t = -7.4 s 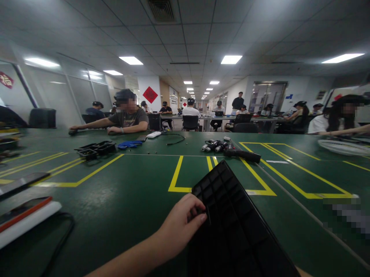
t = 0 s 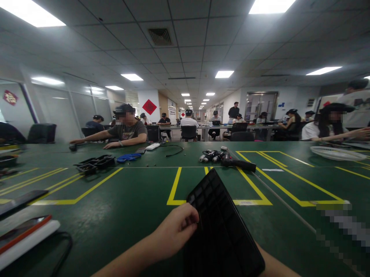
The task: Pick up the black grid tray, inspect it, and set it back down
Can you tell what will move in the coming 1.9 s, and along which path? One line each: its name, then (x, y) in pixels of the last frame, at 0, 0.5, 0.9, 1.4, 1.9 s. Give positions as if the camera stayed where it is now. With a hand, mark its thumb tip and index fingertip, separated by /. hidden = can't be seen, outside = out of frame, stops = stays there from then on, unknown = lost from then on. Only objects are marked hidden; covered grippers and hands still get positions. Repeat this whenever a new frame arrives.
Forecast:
black grid tray: hidden hidden hidden (125, 174) (116, 185)
small black device: hidden hidden (192, 223) (255, 188) (256, 189)
left hand: (193, 226)/(197, 226) (195, 222)/(193, 212) (196, 235)/(196, 220) (134, 172)/(124, 182) (137, 181)/(140, 177)

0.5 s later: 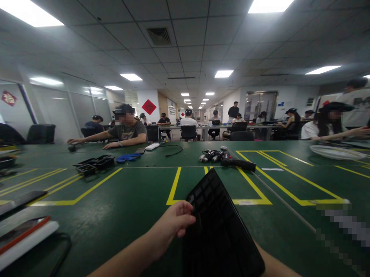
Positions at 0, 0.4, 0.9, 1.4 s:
black grid tray: hidden hidden (125, 175) (115, 185)
small black device: hidden (192, 223) (255, 188) (256, 188)
left hand: (195, 221)/(193, 211) (196, 235)/(196, 220) (133, 173)/(123, 182) (136, 181)/(140, 177)

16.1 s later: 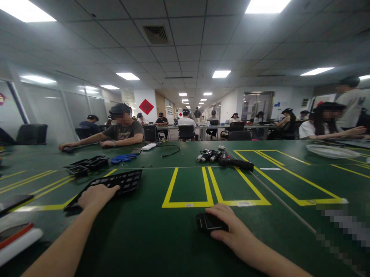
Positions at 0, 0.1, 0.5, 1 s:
small black device: (210, 222) (211, 222) (238, 194) (252, 193)
left hand: (119, 184)/(109, 190) (119, 181)/(113, 185) (156, 189)/(165, 177) (153, 183)/(153, 178)
right hand: (217, 237)/(206, 213) (216, 236)/(206, 212) (239, 199)/(236, 186) (252, 196)/(250, 188)

